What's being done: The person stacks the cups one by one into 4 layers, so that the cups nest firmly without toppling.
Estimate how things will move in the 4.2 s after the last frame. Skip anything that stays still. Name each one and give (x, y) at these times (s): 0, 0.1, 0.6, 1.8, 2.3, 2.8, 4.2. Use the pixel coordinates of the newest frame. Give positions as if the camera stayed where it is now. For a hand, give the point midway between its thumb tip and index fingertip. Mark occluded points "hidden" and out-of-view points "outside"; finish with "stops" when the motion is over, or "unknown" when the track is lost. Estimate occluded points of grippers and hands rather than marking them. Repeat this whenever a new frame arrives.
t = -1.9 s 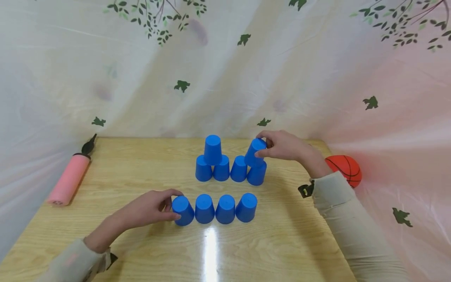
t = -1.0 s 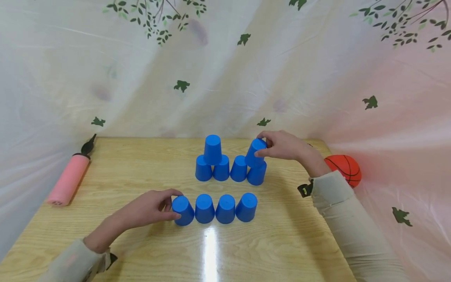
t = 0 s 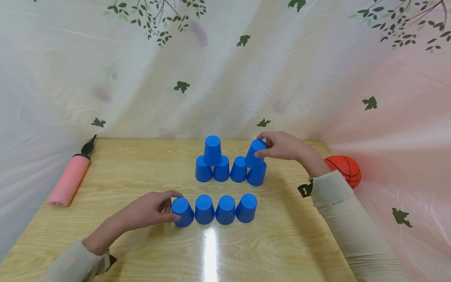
blue plastic cup: (183, 211) (183, 211) (182, 212) (183, 211) (183, 212) (177, 203) (205, 173)
left hand: (183, 208) (183, 208) (183, 208) (183, 207) (183, 208) (177, 198) (207, 171)
right hand: (257, 149) (257, 149) (257, 149) (258, 148) (265, 142) (256, 177) (247, 205)

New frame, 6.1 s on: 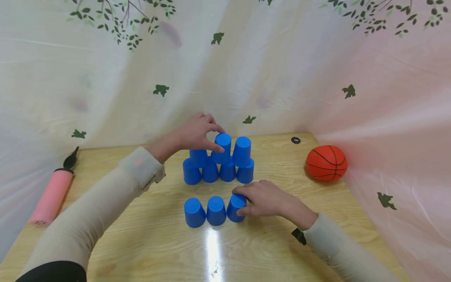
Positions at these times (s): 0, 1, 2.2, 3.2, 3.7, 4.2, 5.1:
blue plastic cup: (236, 208) (236, 208) (236, 208) (236, 208) (237, 205) (242, 188) (243, 148)
left hand: (224, 142) (224, 145) (221, 145) (209, 132) (183, 168) (180, 202) (191, 209)
right hand: (235, 204) (235, 204) (236, 204) (236, 205) (239, 204) (244, 186) (243, 145)

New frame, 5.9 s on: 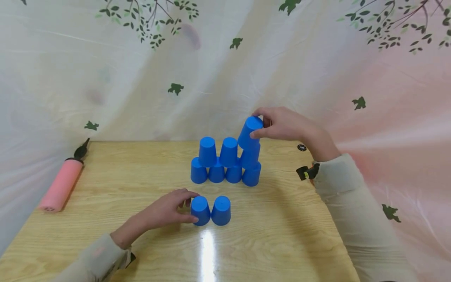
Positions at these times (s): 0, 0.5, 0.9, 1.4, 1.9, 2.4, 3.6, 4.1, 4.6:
blue plastic cup: (200, 211) (200, 210) (200, 211) (200, 211) (200, 211) (200, 211) (200, 211) (197, 211) (191, 206)
left hand: (201, 209) (201, 208) (201, 208) (201, 209) (201, 209) (201, 209) (202, 209) (198, 208) (192, 203)
right hand: (252, 128) (251, 126) (248, 125) (246, 126) (246, 125) (246, 125) (259, 126) (259, 161) (233, 198)

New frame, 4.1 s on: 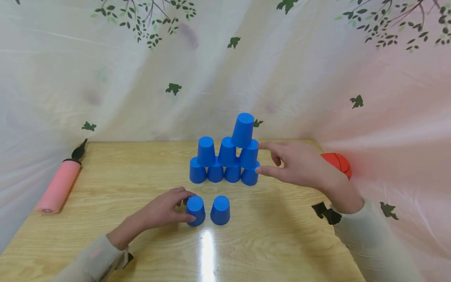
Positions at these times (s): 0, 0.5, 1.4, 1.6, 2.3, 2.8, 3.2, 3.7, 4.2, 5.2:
blue plastic cup: (196, 211) (190, 207) (189, 167) (194, 159) (209, 136) (216, 128) (220, 128) stops
left hand: (198, 208) (191, 204) (189, 166) (194, 157) (209, 133) (216, 125) (220, 125) stops
right hand: (258, 161) (233, 197) (219, 208) stops

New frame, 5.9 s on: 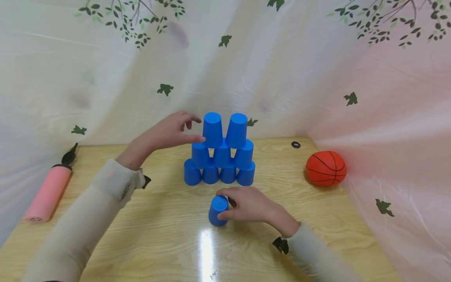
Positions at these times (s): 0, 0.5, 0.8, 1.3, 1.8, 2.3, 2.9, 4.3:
blue plastic cup: (218, 211) (233, 186) (240, 161) (239, 125) (235, 110) (231, 103) (230, 101) hidden
left hand: (203, 132) (186, 151) (181, 168) (181, 190) (182, 174) (191, 167) (192, 167) unknown
right hand: (217, 208) (233, 183) (242, 158) (242, 118) (237, 100) (233, 93) (230, 89) unknown

